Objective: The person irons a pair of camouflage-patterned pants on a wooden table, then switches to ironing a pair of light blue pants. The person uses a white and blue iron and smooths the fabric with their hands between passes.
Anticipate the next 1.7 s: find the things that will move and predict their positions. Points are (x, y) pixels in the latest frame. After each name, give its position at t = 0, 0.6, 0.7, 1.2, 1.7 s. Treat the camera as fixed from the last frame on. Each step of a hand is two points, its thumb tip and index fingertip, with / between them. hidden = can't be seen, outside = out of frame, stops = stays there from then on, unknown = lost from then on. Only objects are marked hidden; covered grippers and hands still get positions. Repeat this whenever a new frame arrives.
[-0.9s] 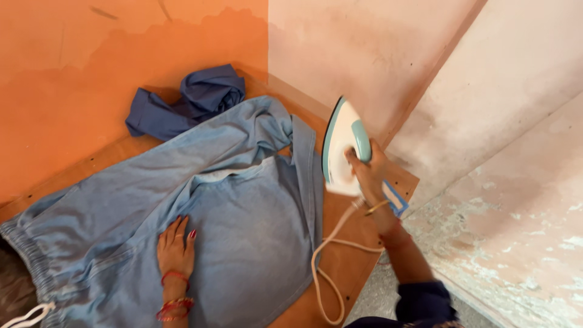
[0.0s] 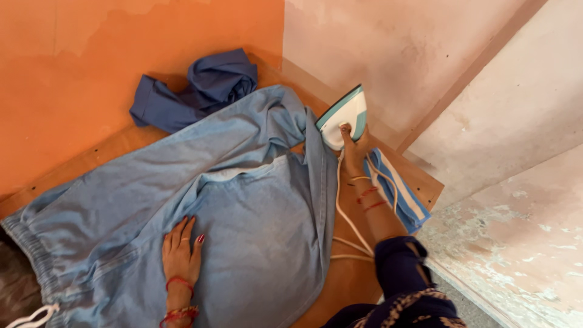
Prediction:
white and teal iron: (343, 120) (342, 136) stops
light blue pants: (196, 205) (196, 205) (196, 205) (192, 231) (191, 237)
left hand: (201, 237)/(192, 218) (184, 301)/(179, 272) outside/(161, 308) outside outside
right hand: (342, 128)/(351, 128) (320, 217)/(305, 201) (325, 226)/(306, 215) (332, 226)/(325, 217) (362, 190)/(358, 183)

